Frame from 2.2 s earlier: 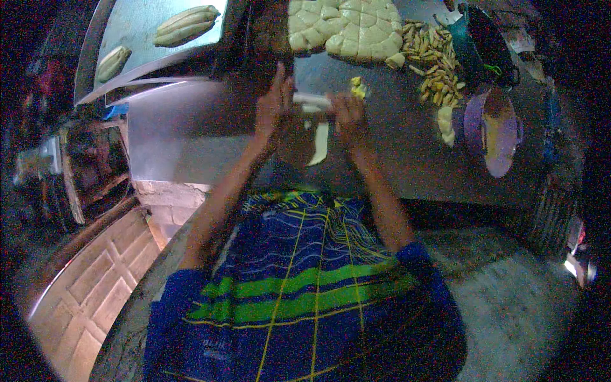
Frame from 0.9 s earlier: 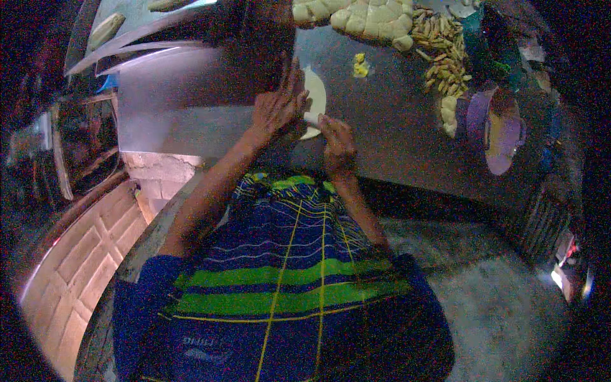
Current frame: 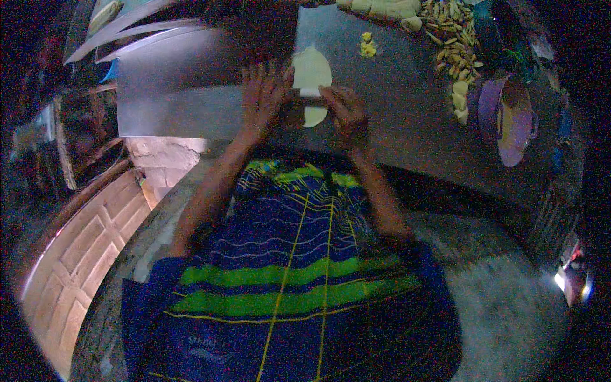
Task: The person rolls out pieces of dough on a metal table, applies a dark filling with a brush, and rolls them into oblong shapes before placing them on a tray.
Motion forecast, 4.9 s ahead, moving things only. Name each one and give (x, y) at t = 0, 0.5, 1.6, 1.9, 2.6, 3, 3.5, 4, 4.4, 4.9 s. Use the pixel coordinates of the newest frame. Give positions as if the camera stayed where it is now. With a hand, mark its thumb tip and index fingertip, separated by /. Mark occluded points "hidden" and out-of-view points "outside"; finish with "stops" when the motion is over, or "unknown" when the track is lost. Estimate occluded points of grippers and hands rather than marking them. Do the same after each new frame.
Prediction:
white rolling pin: (302, 93) (303, 133) (330, 53) (402, 80) (406, 70) stops
green filling brush: (507, 76) (507, 76) (507, 76) (507, 76) (519, 70) (522, 69) (517, 59) (540, 76) (400, 101) (316, 118)
left hand: (291, 87)/(278, 64) (293, 129)/(279, 100) (296, 52)/(288, 33) (247, 92)/(230, 76) (240, 96)/(225, 83) (241, 100)/(228, 88) (221, 95)/(209, 87) (203, 93)/(193, 89) (215, 84)/(200, 79) (225, 78)/(207, 73)
right hand: (330, 109)/(320, 95) (331, 148)/(321, 134) (351, 76)/(353, 66) (397, 93)/(409, 83) (484, 37)/(485, 37) (504, 60)/(505, 56) (495, 58)/(494, 60) (505, 60)/(503, 54) (399, 106)/(395, 101) (332, 120)/(331, 122)

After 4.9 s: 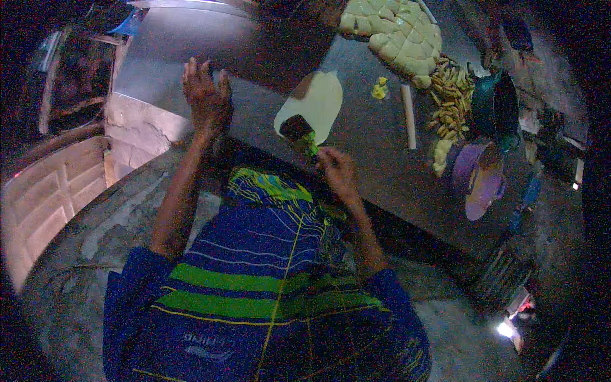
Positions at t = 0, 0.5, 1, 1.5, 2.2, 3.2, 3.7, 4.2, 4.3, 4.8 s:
green filling brush: (311, 146) (334, 154) (333, 150) (462, 151) (519, 127) (530, 141) stops
banana slice: hidden hidden hidden hidden hidden hidden (459, 113) (322, 124) (315, 124) (323, 126)
left hand: (223, 71)/(207, 60) (226, 69)/(210, 59) (226, 69)/(210, 58) (220, 73)/(204, 62) (206, 77)/(190, 67) (211, 79)/(196, 68) (217, 78)/(200, 65) (226, 66)/(210, 52) stops
right hand: (320, 151)/(317, 152) (347, 162)/(344, 164) (344, 175)/(340, 157) (452, 177)/(459, 160) (507, 110)/(511, 112) (433, 98)/(437, 89) (446, 111)/(444, 102) (320, 136)/(318, 124) (312, 137)/(309, 126) (313, 141)/(309, 128)

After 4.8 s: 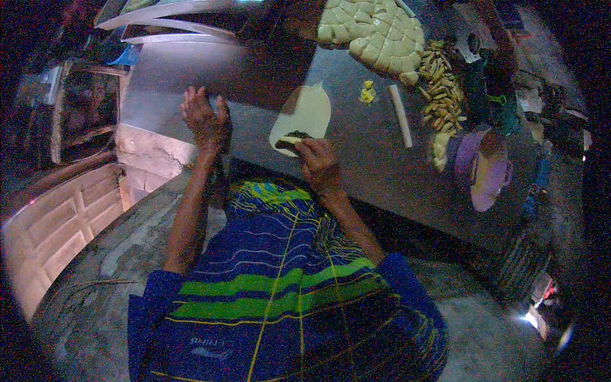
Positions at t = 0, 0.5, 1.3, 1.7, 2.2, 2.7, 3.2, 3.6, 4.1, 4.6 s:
dough piece for filled roll: (301, 120) (301, 120) (318, 137) (320, 131) (318, 132) (316, 127) (314, 124) (315, 128) (317, 122) (321, 115)
banana slice: (291, 140) (318, 152) (318, 152) hidden hidden hidden hidden hidden hidden hidden
left hand: (219, 97)/(203, 87) (257, 160)/(263, 147) (278, 170)/(286, 161) (280, 142)/(283, 134) (279, 154)/(286, 143) (279, 167)/(280, 138) (286, 183)/(278, 147) (295, 188)/(286, 154) (301, 174)/(290, 140) (307, 155)/(298, 122)
right hand: (304, 156)/(298, 144) (315, 170)/(308, 160) (321, 173)/(319, 169) (331, 149)/(331, 145) (331, 163)/(326, 149) (317, 172)/(329, 151) (292, 188)/(315, 156) (288, 194)/(311, 160) (290, 179)/(319, 149) (298, 158)/(330, 126)

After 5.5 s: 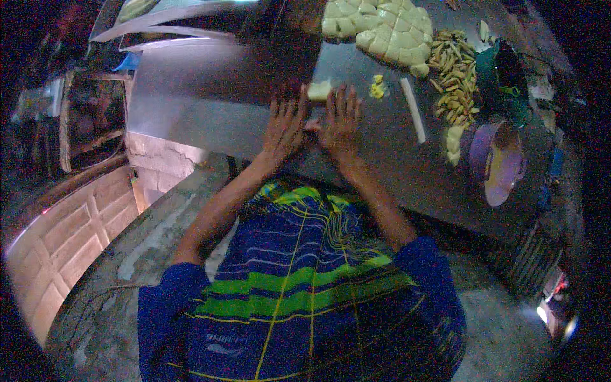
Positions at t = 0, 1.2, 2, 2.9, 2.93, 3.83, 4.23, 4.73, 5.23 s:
dough piece for filled roll: (316, 92) (322, 88) (300, 87) (217, 99) (213, 99) (198, 97) stops
small clump of dough: (454, 144) (454, 144) (454, 144) (454, 144) (454, 144) (454, 144) (453, 143) (445, 154) (469, 188)
left hand: (318, 126)/(303, 91) (285, 89)/(295, 94) (281, 94)/(287, 79) (187, 113)/(184, 104) (186, 112)/(183, 104) (213, 120)/(215, 112) (242, 141)/(245, 135) (311, 150)/(313, 143) (321, 169)/(326, 161)
right hand: (306, 125)/(330, 92) (346, 93)/(343, 81) (336, 90)/(325, 82) (269, 95)/(270, 81) (276, 93)/(280, 81) (405, 77)/(418, 70) (441, 138)/(456, 139) (442, 171)/(446, 168) (472, 190)/(476, 193)

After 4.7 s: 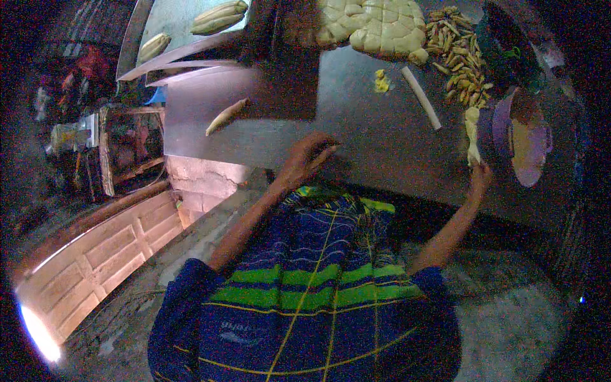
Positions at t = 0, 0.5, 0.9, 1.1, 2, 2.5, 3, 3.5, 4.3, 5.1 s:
small clump of dough: (473, 138) (497, 166) (503, 168) (495, 158) (450, 125) stops
small plain dough piece: hidden hidden (462, 138) (460, 130) (265, 153) (255, 157) (235, 154) (243, 151) (259, 136) (306, 115)
left hand: (333, 149)/(335, 142) (346, 165)/(350, 158) (437, 166)/(437, 109) (461, 150)/(472, 127) (264, 139)/(269, 138) (248, 143)/(255, 140) (226, 143)/(239, 136) (243, 154)/(244, 146) (250, 141)/(253, 132) (306, 122)/(295, 108)
right hand: (474, 158)/(479, 155) (502, 169)/(507, 172) (514, 169)/(522, 164) (504, 162)/(514, 157) (366, 117)/(360, 89) (366, 122)/(358, 112) (299, 156)/(300, 124) (320, 147)/(323, 116) (264, 157)/(257, 143) (315, 123)/(308, 101)

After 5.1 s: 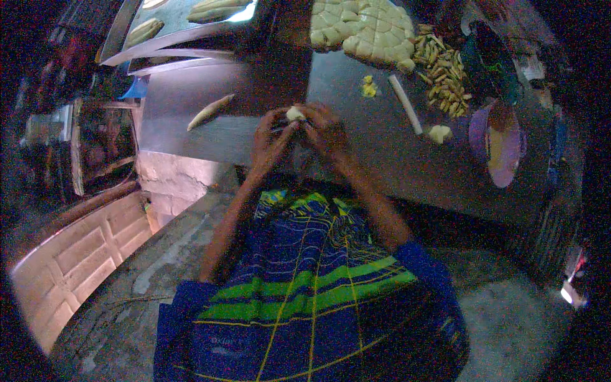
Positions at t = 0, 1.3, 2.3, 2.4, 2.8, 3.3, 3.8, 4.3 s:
small plain dough piece: (295, 116) (304, 128) (300, 125) (299, 128) (303, 128) (304, 123) stops
left hand: (297, 123)/(284, 108) (296, 137)/(299, 113) unknown
right hand: (304, 125)/(299, 101) (312, 140)/(311, 122) (298, 148)/(306, 116) (297, 148)/(306, 116) (300, 147)/(309, 118) (309, 145)/(322, 113) (343, 131)/(362, 106) (414, 107)/(418, 96)

